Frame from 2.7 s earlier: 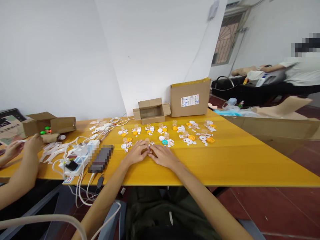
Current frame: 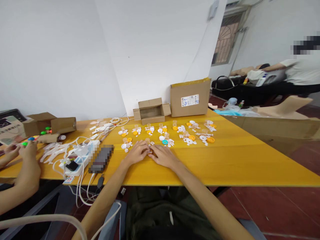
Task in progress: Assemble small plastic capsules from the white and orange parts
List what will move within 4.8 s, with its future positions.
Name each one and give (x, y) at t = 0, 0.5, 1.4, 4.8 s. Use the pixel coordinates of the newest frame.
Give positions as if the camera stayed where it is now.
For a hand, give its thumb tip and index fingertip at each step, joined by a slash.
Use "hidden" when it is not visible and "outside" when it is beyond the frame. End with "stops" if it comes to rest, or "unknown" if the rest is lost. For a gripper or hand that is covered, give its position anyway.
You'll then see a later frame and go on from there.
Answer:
right hand: (148, 155)/(147, 150) (149, 155)/(148, 150) (149, 155)/(148, 150) (179, 202)/outside

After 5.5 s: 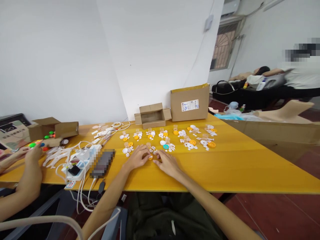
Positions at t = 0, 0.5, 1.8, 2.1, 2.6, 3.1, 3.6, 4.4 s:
white round capsule cap: hidden hidden hidden hidden hidden (144, 149) (148, 152) (150, 155)
left hand: (150, 155)/(150, 158) (152, 157)/(152, 160) (142, 146)/(145, 146) (139, 145)/(142, 145) (143, 150)/(143, 151) (144, 143)/(145, 151) (150, 147)/(149, 154) (155, 158)/(153, 157)
right hand: (155, 162)/(153, 158) (154, 163)/(152, 158) (159, 155)/(151, 150) (153, 159)/(149, 156) (151, 161)/(149, 157) (152, 162)/(150, 157) (152, 162)/(153, 158) (152, 160)/(155, 158)

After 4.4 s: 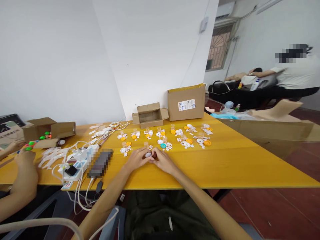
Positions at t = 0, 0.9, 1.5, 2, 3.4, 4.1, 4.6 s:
left hand: (153, 158)/(151, 157) (154, 160)/(150, 159) (150, 161)/(150, 158) (153, 163)/(152, 160) (145, 150)/(148, 151) (144, 148)/(147, 150) (144, 146)/(145, 147)
right hand: (150, 160)/(153, 157) (149, 160)/(152, 157) (153, 159)/(151, 156) (153, 156)/(153, 156) (151, 146)/(149, 148) (161, 136)/(160, 140) (155, 141)/(154, 145)

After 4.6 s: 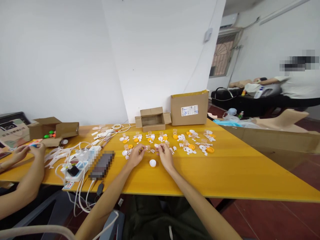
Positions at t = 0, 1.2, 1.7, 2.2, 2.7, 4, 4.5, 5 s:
small white printed plastic piece: (146, 148) (149, 145) (146, 140) (147, 142) (149, 143) (151, 146) (152, 146) (153, 148)
left hand: (146, 149)/(147, 150) (151, 146)/(149, 146) (147, 139)/(146, 140) (147, 141)/(146, 142) (149, 142)/(149, 142) (151, 145)/(152, 145) (151, 145)/(153, 147) (153, 147)/(155, 149)
right hand: (157, 145)/(156, 148) (148, 146)/(150, 148) (145, 158)/(148, 159) (149, 149)/(148, 150) (149, 144)/(146, 147) (147, 149)/(151, 149) (148, 150)/(151, 150) (150, 151)/(153, 151)

